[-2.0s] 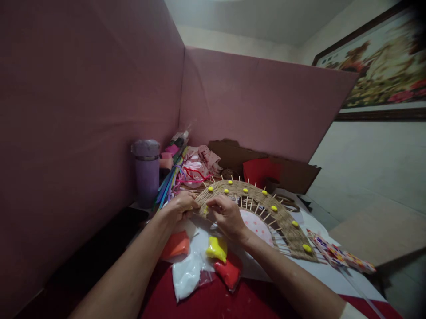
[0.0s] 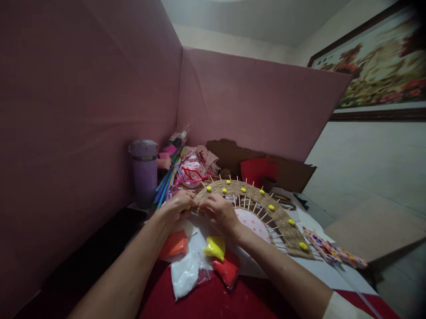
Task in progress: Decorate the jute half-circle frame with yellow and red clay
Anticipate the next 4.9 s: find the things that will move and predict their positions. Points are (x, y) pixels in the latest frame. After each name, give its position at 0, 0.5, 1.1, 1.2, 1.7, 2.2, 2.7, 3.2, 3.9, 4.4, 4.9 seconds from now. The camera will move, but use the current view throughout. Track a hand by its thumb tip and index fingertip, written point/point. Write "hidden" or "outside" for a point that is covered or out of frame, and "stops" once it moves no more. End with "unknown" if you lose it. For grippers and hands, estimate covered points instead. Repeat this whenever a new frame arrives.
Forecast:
left hand: (201, 205)/(197, 202) (201, 204)/(199, 203) (203, 195)/(197, 199) (201, 190)/(195, 198) (202, 188)/(197, 198) (202, 193)/(196, 199) (201, 198)/(196, 200) stops
right hand: (202, 210)/(200, 211) (202, 209)/(202, 210) (210, 204)/(204, 205) (211, 206)/(203, 204) (202, 211)/(200, 211) (209, 210)/(199, 204) (204, 211)/(200, 210) (206, 205)/(204, 208) (202, 208)/(202, 206) (204, 209)/(202, 206) (211, 216)/(201, 204)

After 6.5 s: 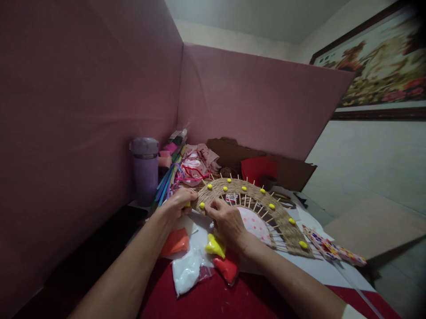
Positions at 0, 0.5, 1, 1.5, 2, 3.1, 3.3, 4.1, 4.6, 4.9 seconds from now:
left hand: (200, 197)/(197, 198) (201, 196)/(196, 198) (200, 197)/(198, 199) (201, 198)/(197, 199) (202, 199)/(199, 200) (200, 200)/(197, 201) (201, 198)/(198, 199) (203, 193)/(203, 192) (200, 200)/(195, 200) (201, 198)/(197, 198)
right hand: (214, 218)/(204, 208) (214, 212)/(204, 210) (209, 209)/(204, 214) (207, 207)/(206, 205) (204, 208)/(200, 207) (202, 205)/(204, 206) (206, 206)/(203, 202) (204, 212)/(201, 210) (205, 216)/(203, 215) (213, 210)/(206, 206)

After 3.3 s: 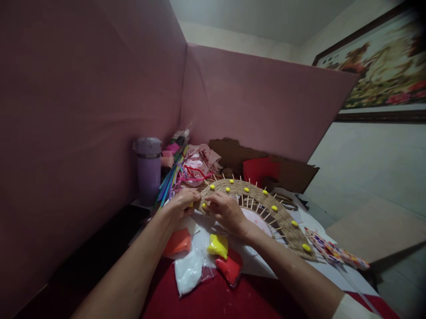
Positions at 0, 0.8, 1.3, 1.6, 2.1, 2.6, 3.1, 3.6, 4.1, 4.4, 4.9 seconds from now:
left hand: (203, 199)/(200, 199) (205, 193)/(205, 192) (203, 200)/(198, 200) stops
right hand: (208, 207)/(205, 202) (206, 213)/(203, 210) (207, 216)/(206, 216) (215, 210)/(208, 206) (215, 216)/(206, 206) (215, 216)/(206, 207) (213, 213)/(202, 204) (218, 218)/(208, 210) (219, 215)/(207, 207) (214, 211)/(203, 213) (212, 215)/(202, 211)

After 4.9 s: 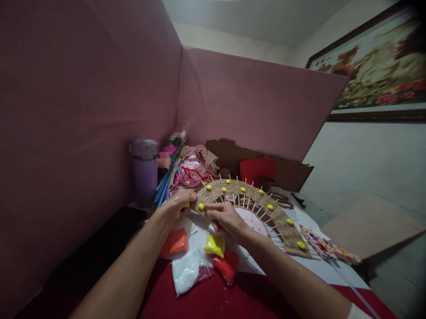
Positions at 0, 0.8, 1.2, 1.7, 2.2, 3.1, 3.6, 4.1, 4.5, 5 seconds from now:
small lump of yellow clay: (188, 205) (187, 205) (188, 205) (188, 205) (188, 205) hidden hidden (206, 190) (244, 223) (252, 216)
right hand: (208, 216)/(198, 211) (210, 211)/(203, 206) (210, 210)/(204, 205) (204, 208)/(201, 204) (202, 208)/(198, 202) (216, 212)/(215, 215) (240, 230)/(234, 229) (241, 228)/(236, 229) (240, 233)/(240, 220) (248, 220)/(249, 212)

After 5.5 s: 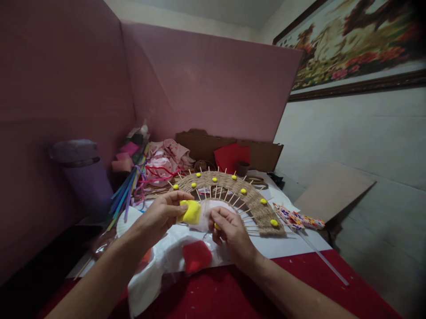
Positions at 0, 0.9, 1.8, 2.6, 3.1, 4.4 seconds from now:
bag of yellow clay: (192, 213) (193, 213) (191, 223) stops
left hand: (191, 210)/(193, 199) (195, 205)/(194, 199) (199, 216)/(196, 213) (204, 221)/(193, 214) stops
right hand: (211, 211)/(210, 219) (208, 217)/(208, 225) (208, 216)/(209, 226) (202, 225)/(205, 231) stops

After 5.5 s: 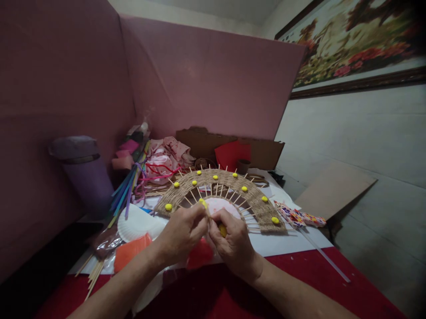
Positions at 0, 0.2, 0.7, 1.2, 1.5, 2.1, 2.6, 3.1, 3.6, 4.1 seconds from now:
bag of yellow clay: (204, 206) (204, 206) (201, 205) (204, 209) (203, 210) (204, 210) (206, 221) (208, 228) (203, 234) (199, 237)
small lump of yellow clay: (222, 230) (221, 231) (219, 226) (217, 223) (216, 222) (214, 219) (209, 215) (209, 220) hidden hidden
left hand: (206, 219)/(202, 231) (206, 219)/(201, 229) (203, 219)/(201, 228) (205, 219)/(200, 229) (207, 219)/(200, 230) (207, 210)/(200, 224) (207, 210)/(202, 224) (210, 220)/(203, 230) (204, 214)/(198, 222) (208, 207)/(198, 220)
right hand: (213, 221)/(210, 228) (214, 219)/(213, 227) (212, 220)/(209, 225) (212, 219)/(211, 224) (219, 213)/(219, 217) (208, 225)/(208, 214) (212, 218)/(206, 210) (214, 216)/(212, 217) (206, 225)/(199, 219) (206, 225)/(201, 228)

